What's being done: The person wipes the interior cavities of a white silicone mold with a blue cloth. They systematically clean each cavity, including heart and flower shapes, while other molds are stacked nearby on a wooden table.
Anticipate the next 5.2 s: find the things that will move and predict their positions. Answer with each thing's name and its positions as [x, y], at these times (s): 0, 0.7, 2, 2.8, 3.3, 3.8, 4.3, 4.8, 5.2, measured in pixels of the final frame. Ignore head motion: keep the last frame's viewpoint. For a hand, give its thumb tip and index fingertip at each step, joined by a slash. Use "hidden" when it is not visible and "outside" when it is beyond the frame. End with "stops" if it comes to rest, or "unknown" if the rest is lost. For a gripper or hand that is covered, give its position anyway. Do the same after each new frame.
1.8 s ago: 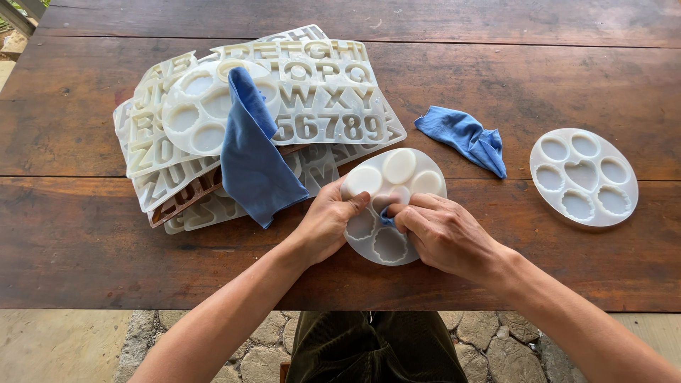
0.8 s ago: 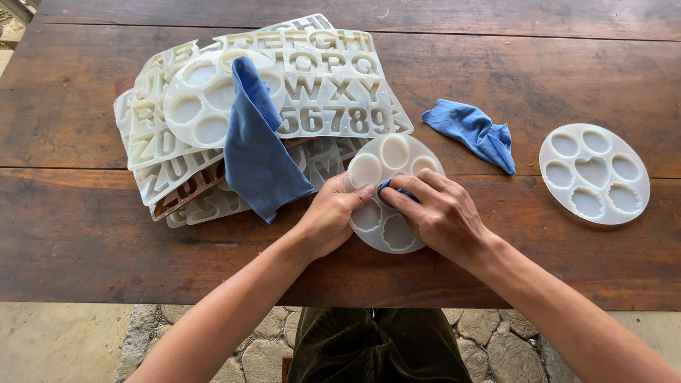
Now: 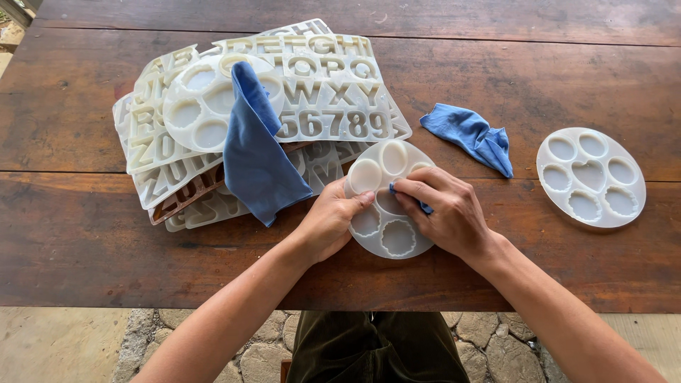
blue cloth: [413, 199] [398, 208] [409, 193] [473, 213] [466, 211] [460, 209] [460, 238] [440, 221] [447, 213]
left hand: [377, 192]/[384, 181] [373, 188]/[379, 174] [378, 194]/[382, 169] [373, 193]/[379, 167] [377, 193]/[385, 178] [374, 192]/[382, 175] [373, 191]/[378, 173] stops
right hand: [398, 194]/[391, 183] [379, 202]/[376, 196] [410, 192]/[406, 188] [473, 186]/[458, 185] [442, 211]/[430, 211] [451, 203]/[444, 195] [461, 220]/[453, 224] [439, 230]/[425, 214] [435, 216]/[446, 201]

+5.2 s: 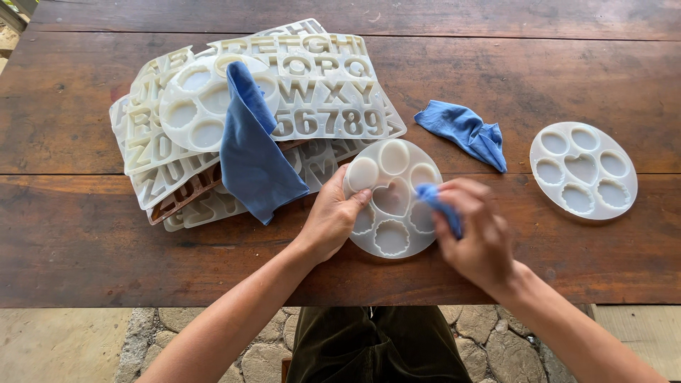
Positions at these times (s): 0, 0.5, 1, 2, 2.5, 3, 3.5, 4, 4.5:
blue cloth: [442, 206] [438, 225] [440, 225] [441, 230] [442, 229] [439, 228] [438, 224] [434, 222] [432, 224]
right hand: [430, 210]/[441, 195] [404, 267]/[434, 213] [413, 281]/[443, 220] [434, 252]/[436, 215] [436, 259]/[432, 216] [435, 251]/[429, 210] [429, 253]/[433, 210] [406, 252]/[435, 205] [407, 260]/[432, 205]

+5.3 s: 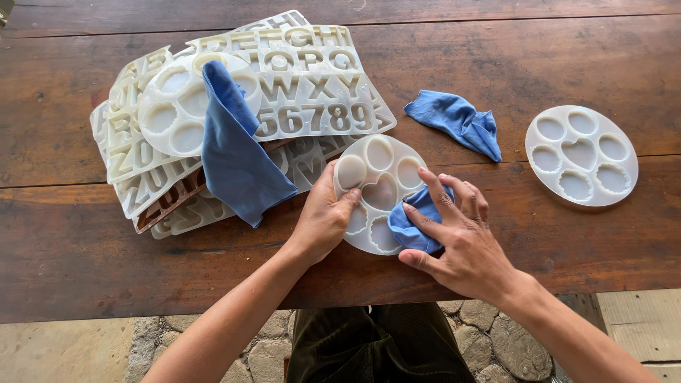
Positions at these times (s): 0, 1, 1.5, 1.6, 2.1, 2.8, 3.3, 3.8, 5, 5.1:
round white silicone mold: [383, 195] [385, 196] [385, 198] [385, 197] [384, 195] [384, 196] [387, 201] [386, 198] [379, 172] [380, 169]
blue cloth: [418, 220] [441, 221] [434, 231] [440, 231] [432, 215] [440, 212] [435, 233] [473, 195] [406, 209] [401, 211]
left hand: [360, 190]/[361, 163] [361, 192]/[361, 165] [361, 193]/[360, 163] [360, 192]/[361, 164] [361, 192]/[362, 165] [360, 191]/[359, 163] [360, 190]/[358, 158] [360, 191]/[358, 158] [336, 172]/[351, 148] [341, 175]/[351, 148]
right hand: [403, 259]/[402, 212] [426, 251]/[433, 223] [421, 258]/[424, 227] [426, 254]/[432, 226] [414, 248]/[420, 197] [432, 232]/[425, 208] [423, 240]/[427, 236] [459, 215]/[461, 189] [380, 247]/[387, 205] [368, 254]/[387, 198]

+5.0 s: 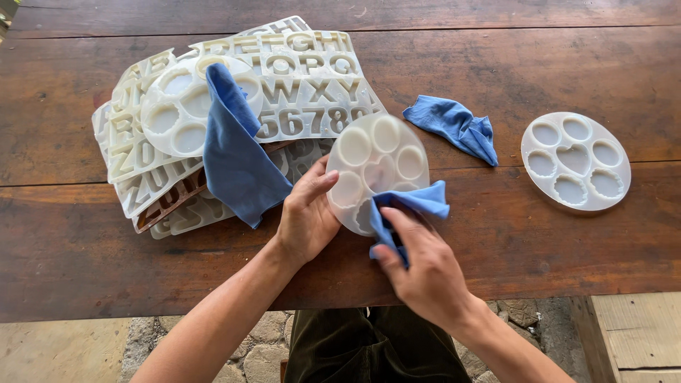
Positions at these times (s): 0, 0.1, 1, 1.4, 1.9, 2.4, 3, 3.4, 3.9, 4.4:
round white silicone mold: [378, 174] [379, 172] [390, 190] [388, 198] [388, 199] [385, 200] [386, 201] [383, 200] [374, 200] [369, 197]
blue cloth: [403, 212] [399, 214] [388, 202] [398, 208] [359, 202] [416, 217] [538, 183] [398, 199] [379, 213] [362, 209]
left hand: [335, 175]/[350, 151] [340, 177]/[350, 151] [343, 176]/[379, 192] [344, 172]/[382, 184] [337, 172]/[370, 187] [340, 166]/[373, 178] [337, 168]/[370, 169] [350, 183]/[370, 179] [337, 179]/[359, 177] [332, 175]/[368, 184]
right hand: [378, 249]/[385, 208] [366, 256]/[385, 201] [370, 225]/[379, 189] [429, 203]/[417, 178] [357, 233]/[354, 196] [475, 196]/[458, 166] [589, 166]/[557, 148] [372, 252]/[379, 212] [343, 275]/[356, 227] [338, 263]/[335, 217]

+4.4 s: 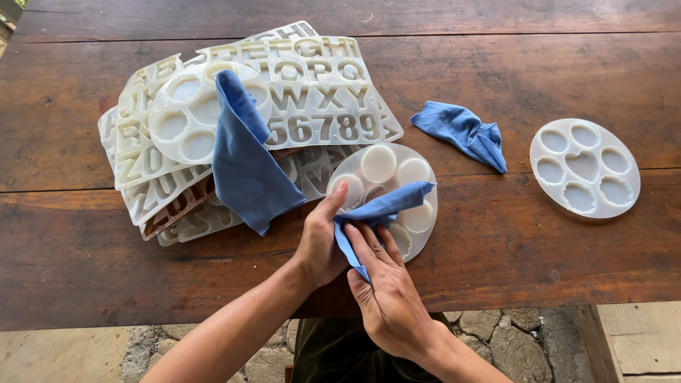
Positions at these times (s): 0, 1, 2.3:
blue cloth: [376, 216] [364, 226] [367, 235]
left hand: [344, 181]/[380, 190] [348, 184]/[362, 190] [339, 183]/[390, 199]
right hand: [352, 271]/[348, 224] [323, 298]/[349, 225] [335, 325]/[350, 229]

